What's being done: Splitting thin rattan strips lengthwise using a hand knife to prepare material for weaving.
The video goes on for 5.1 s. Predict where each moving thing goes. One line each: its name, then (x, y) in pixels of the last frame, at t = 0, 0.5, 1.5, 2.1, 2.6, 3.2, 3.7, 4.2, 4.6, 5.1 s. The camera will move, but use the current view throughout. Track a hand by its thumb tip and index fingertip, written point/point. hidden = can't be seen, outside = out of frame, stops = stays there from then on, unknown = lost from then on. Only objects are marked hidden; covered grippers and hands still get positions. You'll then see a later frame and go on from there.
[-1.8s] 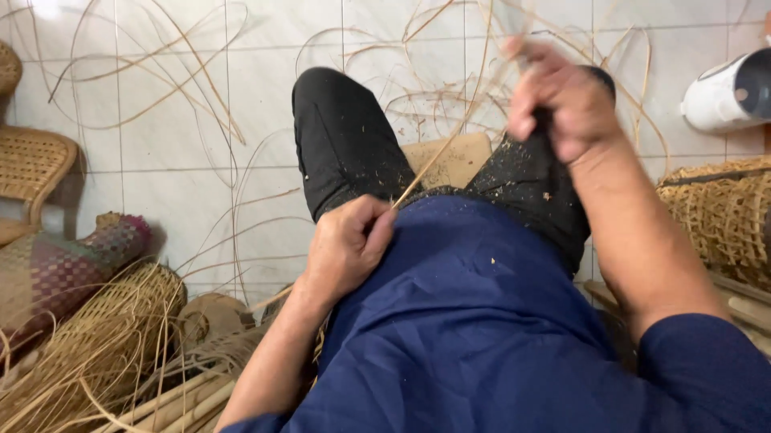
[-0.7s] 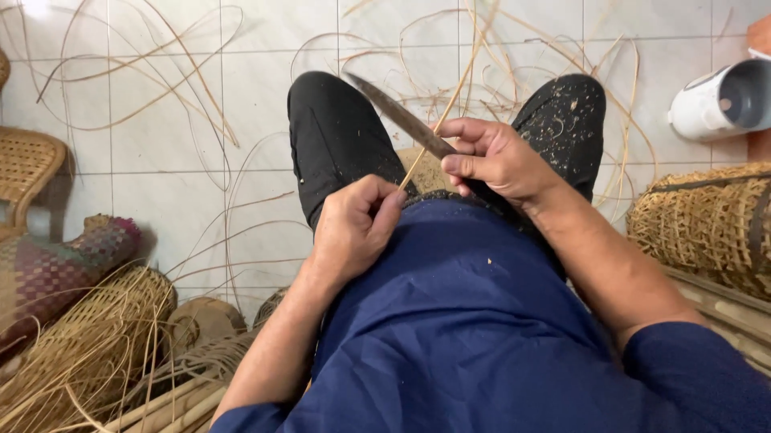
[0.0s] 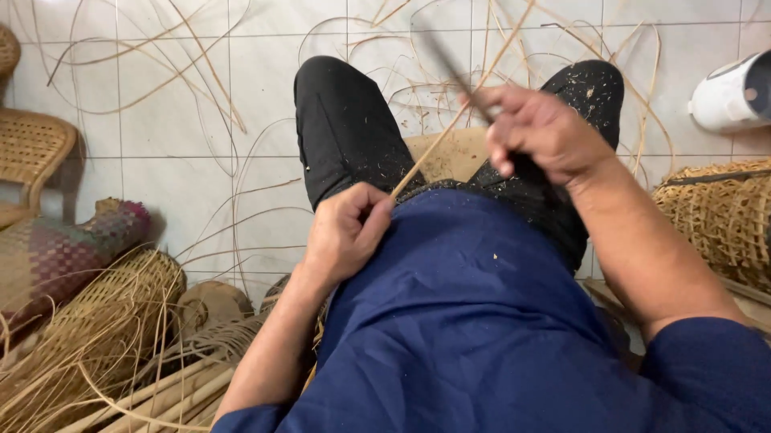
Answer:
knife with black handle: (482, 111) (442, 148) (421, 140) (433, 133) (429, 144) (433, 157) (445, 153) (452, 131) (604, 55) (492, 117)
long thin rattan strip: (460, 114) (460, 106) (453, 93) (442, 82) (441, 89) (441, 88) (439, 91) (449, 104) (422, 102) (456, 98)
left hand: (389, 210)/(389, 216) (420, 186)/(429, 170) (423, 155)/(414, 161) (417, 169)/(422, 151) (408, 186)/(413, 150) (425, 172)/(431, 148) (407, 176)/(417, 139) (413, 167)/(427, 143) (373, 182)/(387, 164) (406, 166)/(424, 159)
right hand: (485, 137)/(465, 108) (449, 174)/(434, 138) (432, 169)/(421, 128) (440, 155)/(427, 123) (428, 164)/(423, 126) (449, 173)/(429, 142) (464, 164)/(442, 132) (465, 145)/(453, 117) (627, 11)/(605, 5) (480, 125)/(453, 89)

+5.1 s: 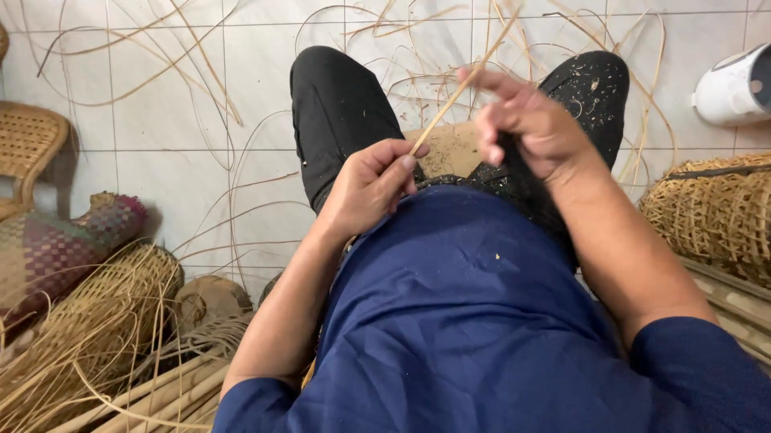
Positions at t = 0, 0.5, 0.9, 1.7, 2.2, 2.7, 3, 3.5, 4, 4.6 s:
knife with black handle: (496, 111) (507, 101) (440, 154) (531, 58) (555, 53) (519, 80) (440, 143) (429, 161) (425, 153) (422, 139)
long thin rattan strip: (460, 90) (467, 97) (459, 81) (470, 88) (473, 101) (480, 96) (481, 88) (448, 79) (459, 82) (458, 77)
left hand: (408, 159)/(426, 152) (403, 188)/(418, 184) (405, 163)/(417, 168) (399, 171)/(408, 175) (398, 185)/(401, 185) (405, 176)/(412, 175) (417, 167)/(421, 167) (407, 160)/(424, 145) (425, 154)/(428, 166) (423, 151)/(421, 154)
right hand: (484, 118)/(458, 81) (506, 96)/(489, 64) (458, 160)/(432, 135) (528, 71)/(504, 41) (543, 66)/(526, 31) (516, 90)/(500, 61) (454, 160)/(438, 136) (449, 174)/(422, 120) (439, 174)/(420, 113) (439, 164)/(419, 114)

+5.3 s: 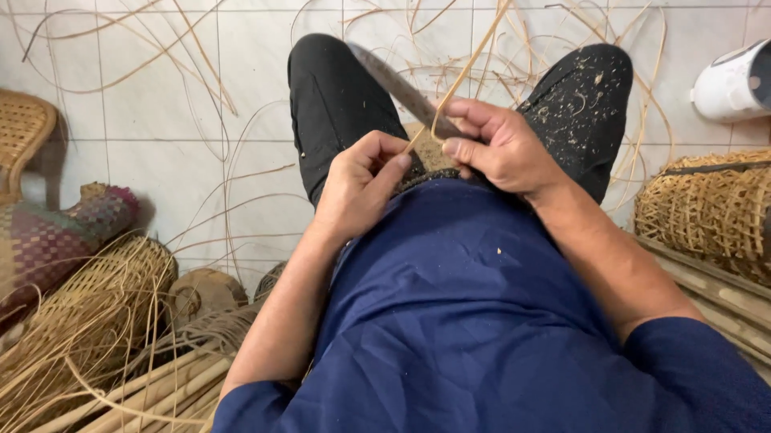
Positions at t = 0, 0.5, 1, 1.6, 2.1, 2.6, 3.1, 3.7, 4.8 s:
knife with black handle: (436, 123) (471, 85) (422, 176) (432, 184) (439, 194) (461, 128) (419, 158) (442, 133) (452, 134)
long thin rattan strip: (460, 78) (439, 107) (445, 82) (458, 86) (439, 80) (472, 96) (453, 81) (462, 92) (465, 87)
left hand: (407, 165)/(413, 160) (402, 178)/(407, 182) (398, 163)/(407, 160) (405, 158)/(406, 174) (399, 161)/(409, 164) (402, 178)/(414, 164) (400, 162)/(405, 155) (411, 174)/(417, 165) (407, 175)/(413, 171)
right hand: (444, 152)/(430, 114) (471, 123)/(473, 89) (436, 195)/(413, 120) (454, 200)/(420, 124) (463, 213)/(429, 125) (468, 143)/(458, 131) (444, 173)/(420, 125) (457, 162)/(436, 122) (462, 133)/(442, 100)

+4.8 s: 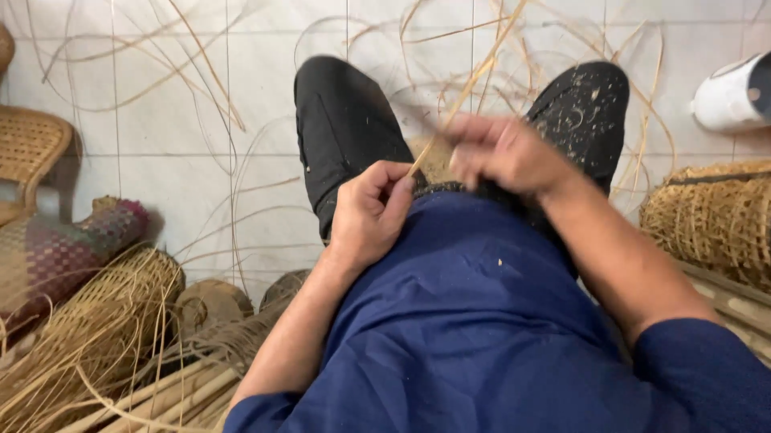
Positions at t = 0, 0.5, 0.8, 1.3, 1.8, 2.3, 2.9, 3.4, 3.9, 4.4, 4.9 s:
knife with black handle: (452, 142) (483, 86) (446, 130) (491, 98) (512, 56) (500, 67) (492, 79) (625, 64) (484, 130) (451, 142) (555, 78)
long thin rattan strip: (463, 96) (456, 97) (460, 89) (453, 96) (457, 102) (452, 120) (446, 131) (420, 123) (472, 98) (465, 94) (488, 124)
left hand: (408, 183)/(413, 179) (403, 186)/(408, 183) (404, 186)/(410, 186) (392, 192)/(399, 189) (386, 207)/(391, 206) (390, 208)/(396, 203) (390, 208)/(396, 202) (359, 221)/(364, 220) (411, 168)/(419, 167) (403, 178)/(407, 183) (400, 205)/(399, 214)
right hand: (461, 140)/(441, 109) (489, 119)/(471, 86) (464, 147)/(438, 109) (493, 115)/(478, 88) (485, 65)/(492, 57) (469, 95)/(476, 86) (467, 111)/(473, 108) outside (484, 132)/(460, 99) (462, 152)/(444, 124) (545, 59)/(533, 27)

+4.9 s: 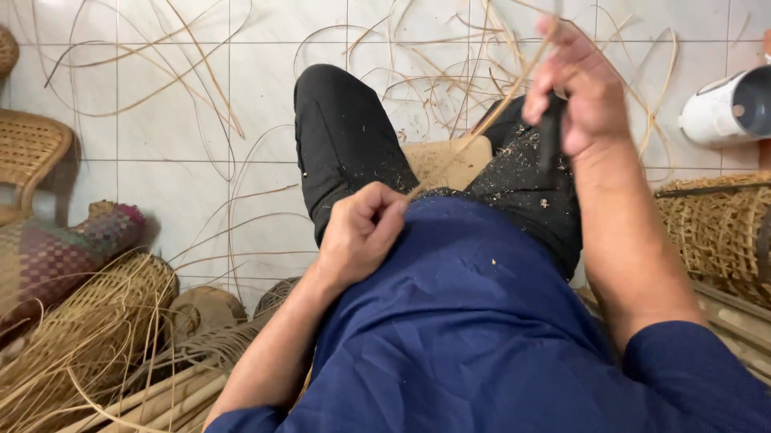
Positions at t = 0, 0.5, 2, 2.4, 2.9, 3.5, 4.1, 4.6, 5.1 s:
knife with black handle: (554, 78) (469, 119) (426, 150) (425, 149) (421, 155) (433, 151) (524, 117) (467, 124) (527, 92)
long thin rattan strip: (488, 123) (464, 78) (460, 77) (462, 84) (469, 81) (486, 91) (434, 85) (473, 93) (445, 109)
left hand: (399, 202)/(398, 211) (434, 191)/(441, 179) (415, 154)/(425, 164) (418, 156)/(417, 170) (414, 156)/(428, 162) (421, 165)/(439, 135) (388, 165)/(397, 142) (412, 182)/(425, 170) (380, 180)/(391, 165)
right hand: (545, 60)/(534, 28) (460, 155)/(442, 107) (439, 178)/(423, 121) (434, 177)/(421, 126) (434, 179)/(422, 144) (463, 177)/(445, 137) (523, 132)/(502, 77) (471, 156)/(454, 116) (531, 110)/(513, 57)

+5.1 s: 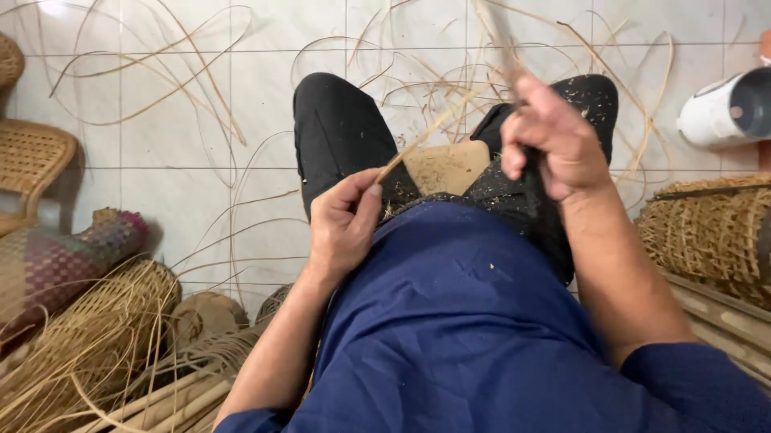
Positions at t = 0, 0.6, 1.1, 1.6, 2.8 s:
knife with black handle: (520, 102) (460, 155) (632, 103) (603, 95) (516, 209)
long thin rattan strip: (440, 120) (484, 125) (429, 133) (431, 141) (384, 93)
left hand: (376, 190)/(388, 176) (399, 214)/(411, 193) (356, 228)/(369, 212) (361, 224)/(373, 211) (315, 172)/(326, 150)
right hand: (524, 119)/(506, 67) (475, 176)/(463, 143) (612, 93)/(610, 38) (586, 98)/(580, 47) (518, 222)/(511, 188)

